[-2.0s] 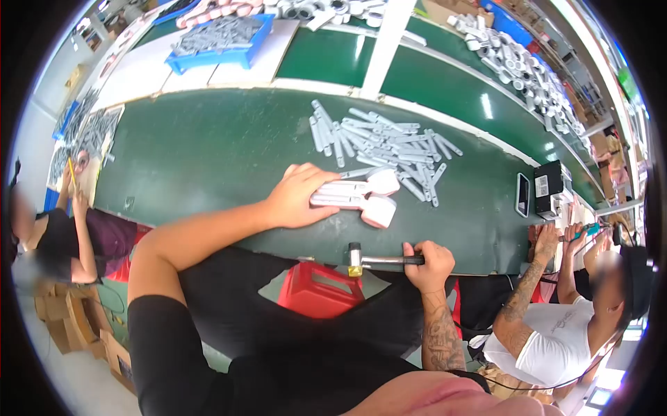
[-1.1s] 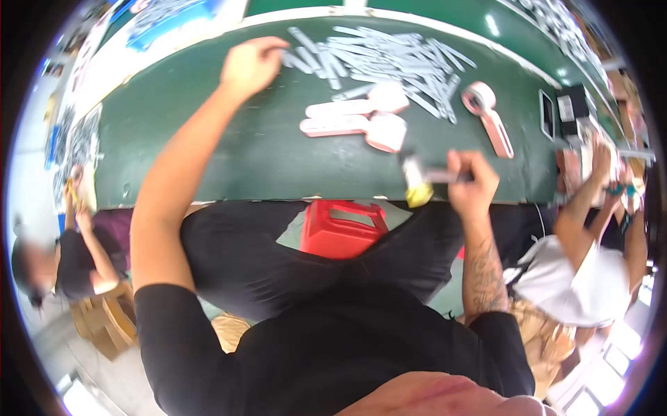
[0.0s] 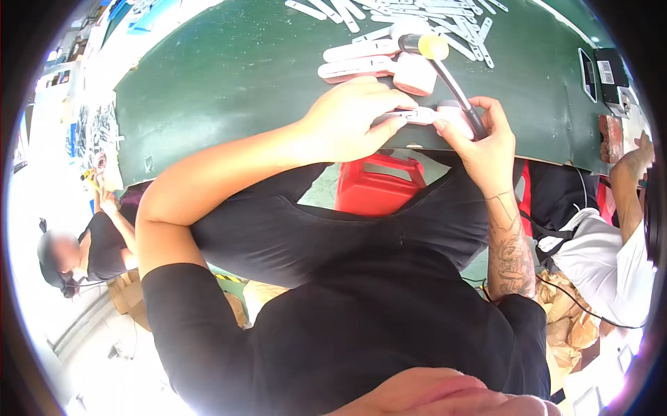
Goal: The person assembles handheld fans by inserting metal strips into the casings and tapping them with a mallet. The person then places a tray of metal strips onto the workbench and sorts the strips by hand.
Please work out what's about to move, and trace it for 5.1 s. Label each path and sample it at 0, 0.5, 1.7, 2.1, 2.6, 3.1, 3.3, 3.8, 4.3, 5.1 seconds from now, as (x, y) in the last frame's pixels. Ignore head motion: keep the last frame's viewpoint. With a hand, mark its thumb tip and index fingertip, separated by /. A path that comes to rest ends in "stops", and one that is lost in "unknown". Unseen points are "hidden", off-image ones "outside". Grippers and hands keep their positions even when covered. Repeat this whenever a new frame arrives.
mallet with yellow and black head: (451, 86) (441, 81) (482, 128) (479, 134) (464, 82) (438, 71) (437, 73) (423, 67) (412, 73) (439, 68)
pink handheld fan: (379, 70) (379, 70) (379, 70) (379, 70) (379, 70) (379, 66) (380, 64) (387, 65) (382, 66) (365, 63)
pink handheld fan: (427, 116) (424, 116) (419, 113) (419, 114) (410, 113) (403, 106) (400, 104) (393, 99) (392, 88) (383, 80)
left hand: (398, 122)/(407, 109) (407, 118)/(419, 106) (401, 117)/(401, 109) (400, 115)/(400, 109) (358, 72)/(347, 16) (382, 73)/(376, 40) (383, 74)/(376, 47) (391, 76)/(380, 53) (375, 103)/(363, 39) (365, 87)/(357, 28)
right hand: (439, 124)/(467, 107) (427, 120)/(460, 107) (499, 175)/(497, 141) (498, 180)/(496, 147) (445, 146)/(459, 99) (432, 127)/(452, 95) (421, 127)/(445, 99) (401, 112)/(444, 111) (405, 117)/(451, 94) (481, 130)/(466, 89)

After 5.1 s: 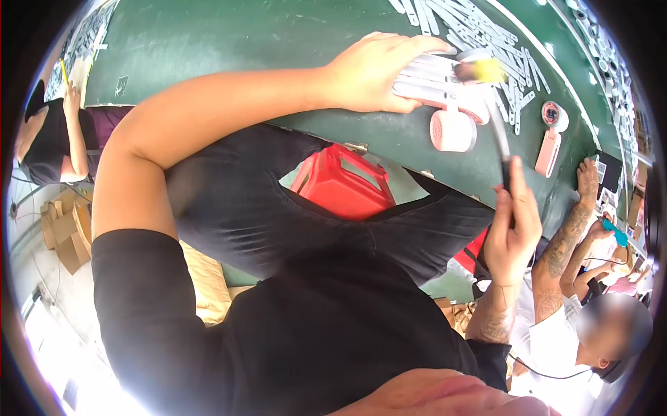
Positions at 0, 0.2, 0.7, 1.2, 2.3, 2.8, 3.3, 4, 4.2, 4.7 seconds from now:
mallet with yellow and black head: (498, 125) (463, 128) (441, 117) (503, 104) (491, 87) (473, 102) (447, 89) (468, 107) (540, 142) (526, 157)
pink handheld fan: (446, 67) (453, 63) (449, 61) (449, 61) (448, 61) (456, 61) (451, 62) (454, 61) (455, 65) (469, 76)
pink handheld fan: (444, 85) (449, 89) (446, 86) (446, 80) (443, 82) (448, 79) (443, 83) (444, 83) (447, 83) (460, 92)
left hand: (416, 100)/(449, 47) (417, 103)/(447, 47) (412, 98)/(439, 33) (411, 99)/(437, 34) (409, 100)/(431, 19) (409, 101)/(437, 26) (407, 100)/(431, 17) (409, 99)/(436, 25) (415, 97)/(451, 39) (435, 104)/(475, 45)
right hand: (505, 191)/(514, 156) (481, 187)/(483, 150) (477, 181)/(474, 143) (501, 175)/(511, 139) (496, 161)/(504, 125) (491, 164)/(495, 127) (472, 151)/(470, 113) (482, 175)/(491, 139) (517, 193)/(536, 170) (515, 202)/(536, 177)

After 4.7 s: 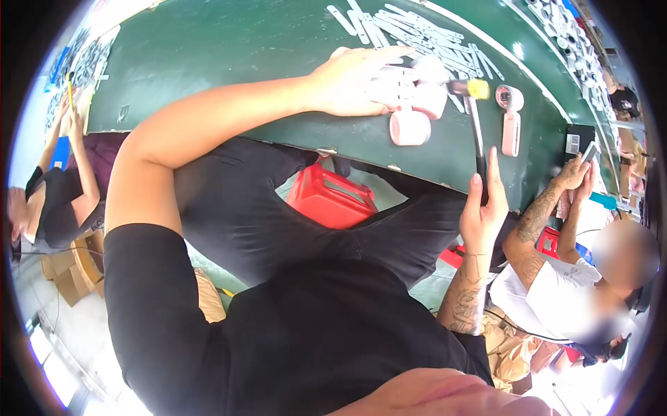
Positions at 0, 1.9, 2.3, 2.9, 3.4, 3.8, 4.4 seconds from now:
mallet with yellow and black head: (477, 133) hidden hidden (519, 85) (511, 114) (449, 100) (433, 83)
pink handheld fan: (511, 120) (511, 120) (511, 120) (511, 120) (505, 156) (422, 128) (405, 112)
gray metal strip: hidden hidden hidden (320, 27) (335, 33) (399, 97) (383, 105)
left hand: (387, 104)/(410, 48) (180, 39)/(140, 25) (324, 15)/(327, 9) (309, 32)/(308, 19) (330, 37)/(329, 28) (405, 102)/(414, 92) (390, 111)/(398, 102)
right hand: (477, 176)/(491, 148) (581, 152)/(566, 134) (586, 163)/(579, 146) (526, 111)/(524, 94) (514, 146)/(520, 129) (444, 133)/(465, 122) (414, 113)/(436, 105)

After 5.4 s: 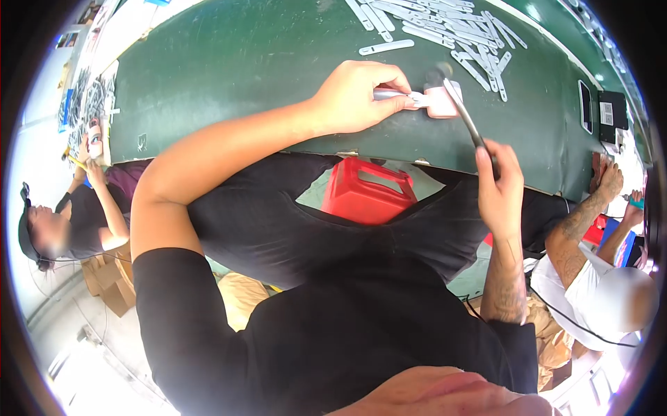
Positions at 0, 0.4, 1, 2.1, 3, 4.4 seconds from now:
mallet with yellow and black head: (463, 112) (461, 131) (451, 122) (438, 122) (429, 96) (504, 93)
pink handheld fan: (419, 101) (420, 100) (416, 101) (407, 97) (405, 98) (153, 54)
left hand: (408, 100)/(406, 94) (406, 102)/(402, 95) (406, 106)/(402, 94) (379, 108)/(367, 90) (374, 108)/(366, 86) (167, 58)/(151, 59)
right hand: (479, 150)/(480, 143) (482, 174)/(474, 155) (473, 166)/(471, 144) (464, 163)/(462, 129) (446, 150)/(443, 114) (514, 122)/(522, 111)

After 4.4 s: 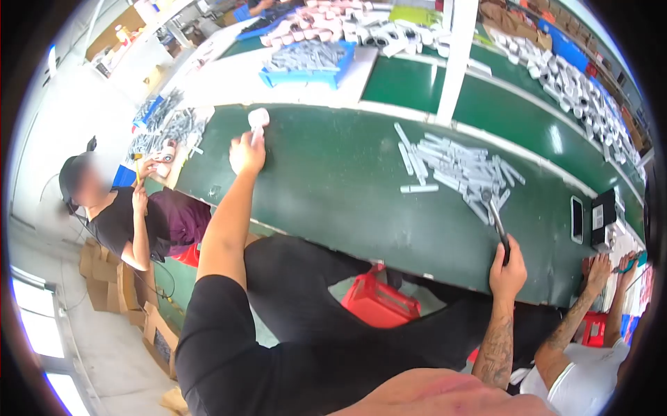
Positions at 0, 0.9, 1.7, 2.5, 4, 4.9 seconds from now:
mallet with yellow and black head: (497, 224) (473, 239) (531, 167) (458, 219) (472, 245) (461, 249)
pink handheld fan: hidden hidden (530, 211) (447, 235) (440, 230) (436, 229)
gray metal strip: (419, 188) (390, 192) (390, 186) (427, 228) stops
left hand: (262, 138)/(250, 131) (388, 188)/(392, 187) (389, 190)/(386, 181) (425, 231)/(432, 225) (429, 231)/(427, 227) (424, 233)/(421, 220)
right hand: (503, 245)/(510, 235) (488, 256)/(500, 250) (537, 191)/(535, 175) (459, 240)/(477, 223) (475, 270)/(482, 247) (468, 282)/(472, 255)

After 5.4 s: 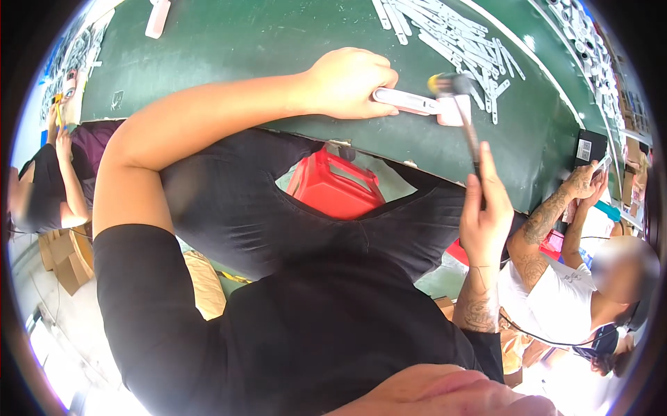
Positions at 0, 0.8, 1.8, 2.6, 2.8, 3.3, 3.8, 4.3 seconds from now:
mallet with yellow and black head: (467, 125) (437, 110) (507, 168) (523, 223) (498, 186) (497, 147) stops
pink handheld fan: (423, 105) (416, 101) (444, 108) (440, 99) (439, 100) (428, 94) (387, 35) outside
left hand: (391, 109)/(379, 88) (377, 106)/(395, 69) (402, 98)/(426, 81) (406, 86)/(417, 70) (406, 82)/(415, 68) (391, 86)/(403, 70) (346, 21)/(365, 7) outside
right hand: (469, 179)/(478, 144) (447, 163)/(453, 126) (485, 183)/(487, 186) (528, 227)/(528, 237) (522, 178)/(530, 190) (508, 149)/(515, 159) (513, 151)/(518, 165) (515, 153)/(521, 166)

